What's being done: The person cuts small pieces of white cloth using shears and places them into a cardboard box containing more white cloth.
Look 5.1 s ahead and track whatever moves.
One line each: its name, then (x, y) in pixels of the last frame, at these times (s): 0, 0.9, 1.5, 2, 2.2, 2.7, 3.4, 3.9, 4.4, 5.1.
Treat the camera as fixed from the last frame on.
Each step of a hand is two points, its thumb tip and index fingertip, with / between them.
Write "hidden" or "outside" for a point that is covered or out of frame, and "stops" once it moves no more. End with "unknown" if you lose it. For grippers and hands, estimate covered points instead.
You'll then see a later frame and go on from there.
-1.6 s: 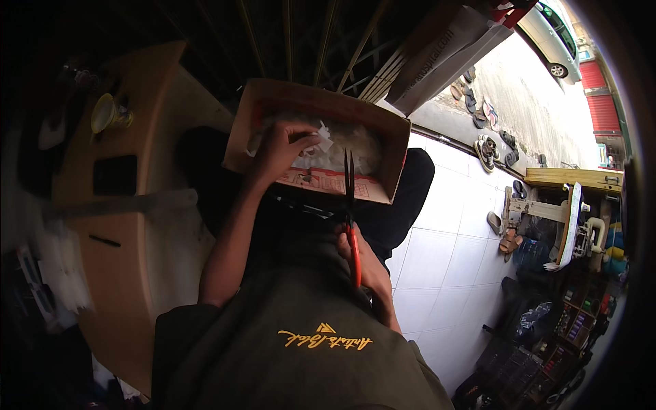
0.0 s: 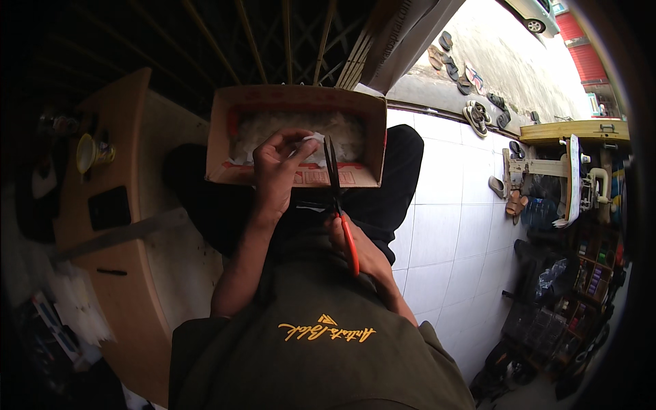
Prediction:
small white cloth piece: (313, 139) (311, 151) (319, 152) (318, 159) (313, 161) (318, 165) hidden hidden hidden hidden
left hand: (314, 147)/(312, 136) (308, 157)/(306, 146) (321, 157)/(318, 145) (316, 161)/(315, 152) (313, 157)/(311, 149) (321, 162)/(320, 155) (280, 146)/(272, 129) (282, 148)/(291, 124) (277, 130)/(276, 110) (281, 143)/(279, 120)
right hand: (330, 219)/(332, 225) (330, 217)/(334, 233) (326, 220)/(334, 224) (325, 216)/(346, 236) (327, 218)/(340, 237) (325, 221)/(338, 220) (333, 220)/(335, 229) (329, 222)/(336, 226) stops

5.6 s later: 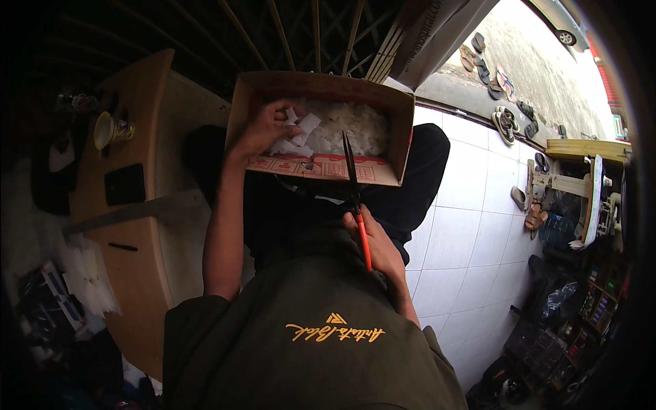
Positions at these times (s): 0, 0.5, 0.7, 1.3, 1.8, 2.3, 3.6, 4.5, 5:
small white cloth piece: (301, 124) (292, 125) (291, 122) (302, 123) (324, 126) (349, 160) (339, 166) (337, 166) hidden
left hand: (302, 131)/(304, 114) (301, 132)/(303, 121) (296, 126)/(297, 120) (302, 118)/(300, 110) (320, 131)/(319, 123) (342, 161)/(343, 153) (338, 157)/(338, 152) (336, 156)/(334, 149) (315, 132)/(315, 120)
right hand: (344, 215)/(352, 217) (343, 215)/(352, 215) (343, 214)/(352, 215) (343, 216)/(352, 215) (339, 218)/(355, 218) (338, 222)/(354, 219) (336, 214)/(356, 222) (341, 213)/(354, 233) (345, 216)/(347, 219)

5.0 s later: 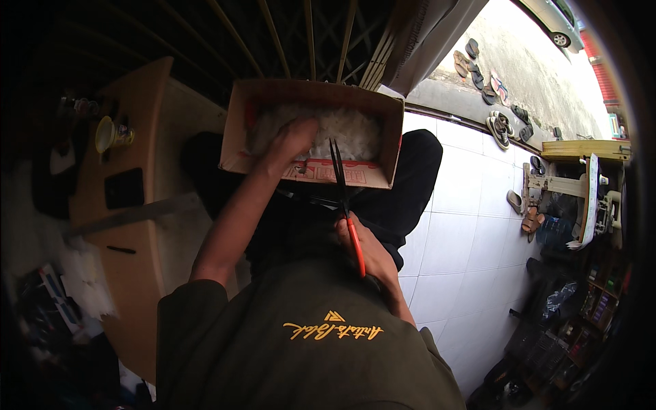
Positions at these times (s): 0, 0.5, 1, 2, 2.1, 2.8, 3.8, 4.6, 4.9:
small white cloth piece: hidden hidden (289, 131) (319, 159) (327, 159) (326, 163) (334, 165) (325, 162) (330, 170)
left hand: (311, 139)/(310, 128) (279, 139)/(280, 124) (299, 134)/(294, 120) (326, 160)/(328, 150) (325, 158)/(328, 148) (326, 160)/(327, 152) (330, 163)/(330, 157) (325, 157)/(326, 148) (332, 167)/(332, 162)

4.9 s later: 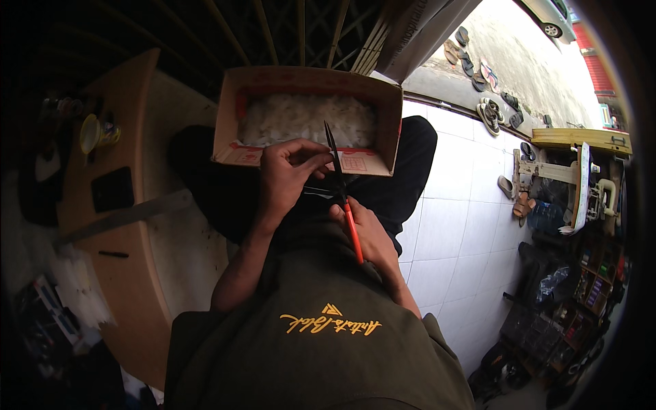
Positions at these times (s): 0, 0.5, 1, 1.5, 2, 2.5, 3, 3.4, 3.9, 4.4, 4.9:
bunch of white cloth scraps: hidden hidden (290, 119) (300, 111) (315, 124) (311, 121) (321, 128) (317, 132) (313, 139) (312, 135) (310, 128)
left hand: (328, 156)/(328, 151) (287, 130)/(282, 116) (291, 132)/(290, 117) (294, 112)/(293, 106) (312, 130)/(309, 121) (310, 127)/(307, 107) (307, 130)/(314, 116) (321, 132)/(322, 124) (324, 136)/(321, 130) (319, 132)/(315, 128) (307, 119)/(308, 115)
right hand: (330, 206)/(343, 214) (332, 206)/(343, 227) (335, 210)/(337, 217) (332, 212)/(340, 213) (326, 210)/(343, 212) (326, 210)/(345, 210) (327, 207)/(345, 210) (330, 204)/(345, 210) (331, 197)/(347, 215) (328, 201)/(353, 225) (333, 209)/(343, 223)

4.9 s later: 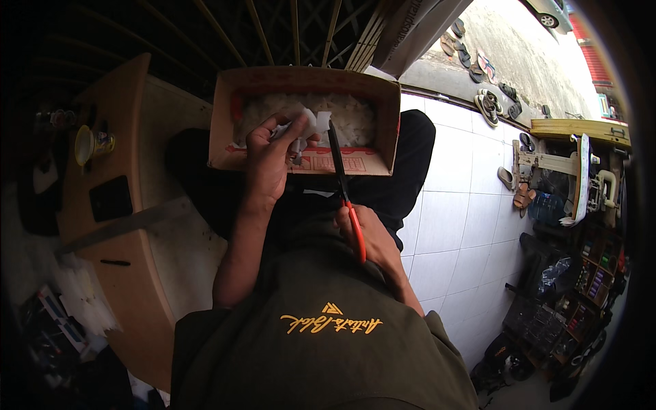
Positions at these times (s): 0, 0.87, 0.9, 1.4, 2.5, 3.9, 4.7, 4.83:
bunch of white cloth scraps: (306, 128) (312, 141) (313, 140) (312, 132) (306, 142) hidden hidden hidden
left hand: (303, 120)/(304, 115) (320, 136)/(316, 130) (320, 135)/(315, 130) (315, 128)/(310, 117) (315, 134)/(309, 127) (303, 127)/(307, 122) (371, 236)/(349, 209) (372, 235)/(351, 211)
right hand: (333, 210)/(343, 222) (331, 200)/(352, 216) (331, 200)/(352, 217) (329, 208)/(345, 208) (330, 203)/(352, 213) (342, 206)/(355, 236) (357, 209)/(345, 207) (359, 206)/(345, 203)

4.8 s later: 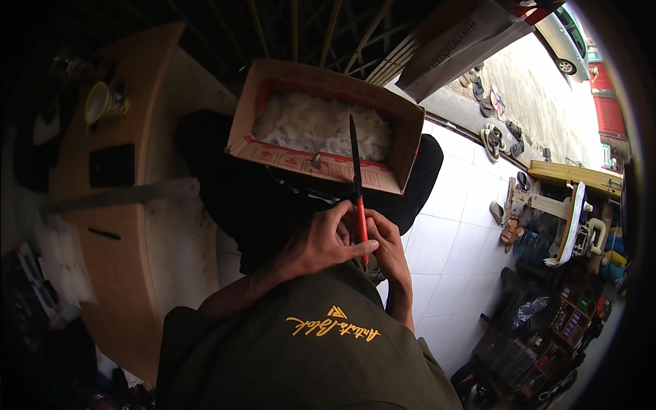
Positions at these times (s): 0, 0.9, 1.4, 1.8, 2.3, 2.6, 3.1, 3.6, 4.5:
orange-handled shears: (359, 188) (339, 189) (359, 191) (355, 191) (344, 190) (334, 199) (327, 207) (344, 204) (353, 204)
left hand: (378, 247)/(358, 222) (345, 208)/(333, 216) (360, 234)/(347, 210) (353, 231)/(345, 218) (340, 244)/(338, 220) (339, 267)/(335, 231) (334, 272)/(318, 246) (321, 232)/(312, 224) (326, 226)/(319, 221)
right hand: (365, 218)/(351, 212) (343, 224)/(339, 221) (352, 219)/(352, 210) (353, 230)/(354, 226) (357, 240)/(355, 220) (340, 242)/(343, 231) (332, 251)/(333, 242) (359, 243)/(367, 237) (378, 190)/(379, 181)

